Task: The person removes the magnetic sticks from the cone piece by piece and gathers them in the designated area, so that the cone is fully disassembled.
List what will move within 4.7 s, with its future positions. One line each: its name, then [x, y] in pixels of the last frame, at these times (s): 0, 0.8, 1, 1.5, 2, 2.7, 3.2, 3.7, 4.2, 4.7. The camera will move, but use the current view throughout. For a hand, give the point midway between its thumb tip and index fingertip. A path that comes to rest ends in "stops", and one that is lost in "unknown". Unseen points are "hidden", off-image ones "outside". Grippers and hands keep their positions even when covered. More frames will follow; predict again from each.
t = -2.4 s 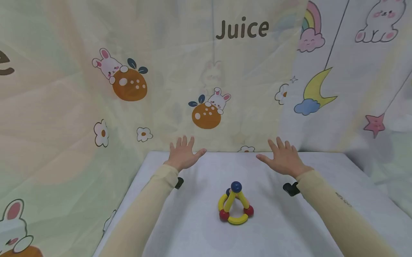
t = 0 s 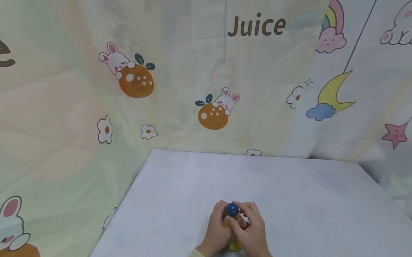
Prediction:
blue magnetic ball: [232, 210] [252, 199] [251, 190] [246, 180] [245, 181] [248, 184] stops
blue magnetic ball: hidden hidden hidden hidden hidden [218, 212] [217, 211] [207, 204] [204, 204] [201, 202]
red magnetic ball: hidden [223, 240] [222, 240] [222, 240] [222, 239] [222, 239] [223, 238] [211, 232] [199, 227] [196, 227]
red magnetic ball: hidden [242, 220] [241, 218] [240, 219] [240, 219] [241, 219] [242, 219] [235, 218] [229, 217] [226, 215]
straight yellow magnetic stick: [241, 221] [229, 211] [228, 210] [228, 210] [228, 209] [230, 205] [256, 207] [249, 219] [245, 220] [268, 198]
straight yellow magnetic stick: [227, 222] [215, 221] [215, 221] [214, 221] [214, 220] [213, 220] [214, 223] [200, 211] [196, 209] [193, 208]
straight pink magnetic stick: hidden [215, 206] [214, 206] [214, 205] [215, 205] [209, 198] [202, 199] [196, 193] [194, 193] [190, 192]
curved yellow magnetic stick: [234, 246] [238, 237] [237, 236] [236, 236] [237, 236] [235, 238] [238, 236] hidden hidden hidden
curved yellow magnetic stick: hidden hidden hidden hidden hidden [213, 234] [211, 231] [198, 221] [194, 220] [190, 218]
curved pink magnetic stick: hidden hidden hidden hidden hidden [226, 210] [232, 208] [219, 202] [216, 204] [212, 203]
left hand: [240, 215] [226, 206] [224, 205] [224, 205] [224, 204] [217, 200] [200, 195] [238, 215] [234, 218] [230, 216]
right hand: [232, 211] [251, 199] [254, 191] [248, 181] [249, 181] [231, 205] [260, 204] [255, 224] [252, 223] [275, 201]

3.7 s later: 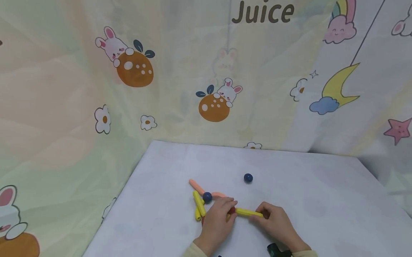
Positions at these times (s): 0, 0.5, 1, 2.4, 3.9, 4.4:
red magnetic ball: [210, 225] [199, 220] [195, 219] [195, 219] hidden hidden
red magnetic ball: [235, 211] [228, 210] [225, 208] [225, 207] [227, 202] [228, 201]
straight yellow magnetic stick: [249, 213] [245, 213] [268, 192] [274, 180] stops
straight yellow magnetic stick: [200, 203] [196, 202] [192, 201] [192, 201] [236, 215] [236, 217]
straight pink magnetic stick: [196, 186] [194, 186] [190, 184] [190, 184] [189, 191] [189, 191]
left hand: [238, 208] [234, 211] [230, 209] [231, 207] [241, 214] [242, 219]
right hand: [255, 218] [252, 217] [275, 195] [284, 183] [241, 207] [244, 212]

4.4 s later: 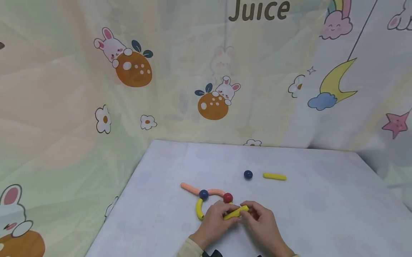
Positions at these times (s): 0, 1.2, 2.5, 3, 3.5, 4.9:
blue magnetic ball: [203, 194] [201, 193] [201, 193] [201, 194] [199, 196] [185, 202]
red magnetic ball: hidden [227, 211] [227, 212] [236, 214] [243, 211] [234, 178]
red magnetic ball: [228, 198] [223, 188] [223, 188] [224, 190] [223, 192] hidden
straight yellow magnetic stick: [236, 213] [263, 202] [276, 185] stops
straight pink magnetic stick: [190, 188] [186, 189] [185, 190] [186, 190] [185, 190] [171, 196]
curved yellow magnetic stick: hidden [232, 198] [232, 199] [234, 199] [236, 198] [223, 206]
curved yellow magnetic stick: [199, 208] [198, 205] [198, 207] [197, 208] [195, 209] [179, 218]
curved pink magnetic stick: [216, 191] [212, 186] [212, 186] [212, 188] [211, 190] [191, 196]
left hand: [242, 215] [234, 213] [235, 214] [236, 207] [234, 206] [218, 198]
right hand: [244, 208] [271, 205] [288, 188] [250, 205] [242, 210] [236, 179]

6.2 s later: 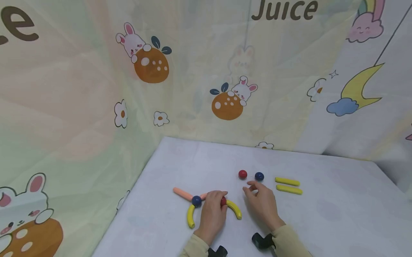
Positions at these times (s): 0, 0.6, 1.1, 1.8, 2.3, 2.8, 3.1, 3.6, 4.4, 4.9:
blue magnetic ball: [196, 201] [201, 203] [202, 203] [203, 202] [215, 205] hidden hidden hidden hidden hidden
red magnetic ball: [223, 202] [227, 202] [228, 203] [230, 204] [242, 211] [245, 217] [245, 217] [257, 194] [244, 182] [243, 181]
straight pink magnetic stick: [183, 193] [187, 196] [188, 195] [190, 194] [203, 194] [207, 191] [206, 192] stops
curved yellow magnetic stick: [235, 208] [255, 205] [278, 205] [276, 206] [272, 207] stops
curved yellow magnetic stick: [190, 216] [196, 218] [196, 218] [196, 217] [207, 217] hidden hidden hidden hidden hidden
curved pink magnetic stick: [203, 196] [208, 197] [209, 197] [210, 197] [223, 202] [236, 207] [235, 208] stops
left hand: [229, 201] [232, 202] [235, 203] [236, 204] [241, 204] [237, 205] [233, 207] stops
right hand: [246, 188] [254, 209] [276, 210] [273, 211] [258, 208] [243, 219] [244, 219] [257, 195] [245, 183] [245, 182]

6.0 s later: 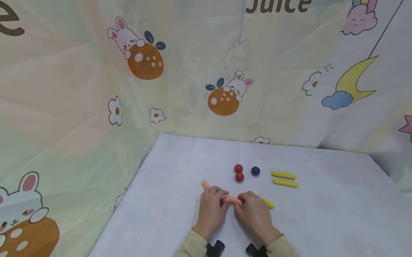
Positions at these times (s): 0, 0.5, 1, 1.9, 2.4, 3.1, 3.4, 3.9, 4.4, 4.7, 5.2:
blue magnetic ball: [221, 202] [219, 199] [219, 199] [215, 208] [215, 222] [213, 216] [214, 216] [217, 213] [216, 213] [224, 213] [232, 215]
straight pink magnetic stick: [207, 186] [210, 182] [210, 182] [228, 199] [235, 227] [265, 205] [286, 196] [287, 191] stops
curved yellow magnetic stick: hidden hidden hidden [209, 204] [211, 215] [209, 211] [209, 210] [211, 207] [206, 203] [212, 204] [219, 207]
curved pink magnetic stick: [232, 199] [253, 199] [266, 212] stops
left hand: [231, 200] [227, 199] [227, 198] [220, 211] [220, 228] [219, 221] [219, 222] [222, 215] [199, 200] [207, 207] [214, 211]
right hand: [238, 204] [259, 204] [273, 216] [261, 217] [242, 232] [273, 209] [296, 198] [298, 193] [301, 195] [260, 206] [231, 218]

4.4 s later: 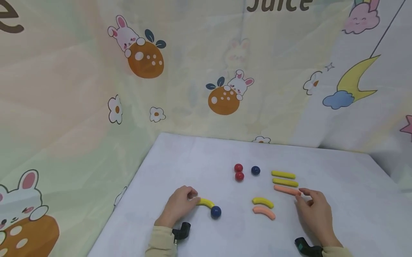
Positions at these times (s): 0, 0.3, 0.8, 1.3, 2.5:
blue magnetic ball: [216, 212] [224, 212] [231, 214] [252, 185] [248, 180]
curved yellow magnetic stick: [205, 202] [212, 204] [218, 206] stops
left hand: [199, 199] [207, 207] [213, 210] [213, 209] [212, 202]
right hand: [301, 195] [259, 206] [230, 217] [254, 187] [229, 202]

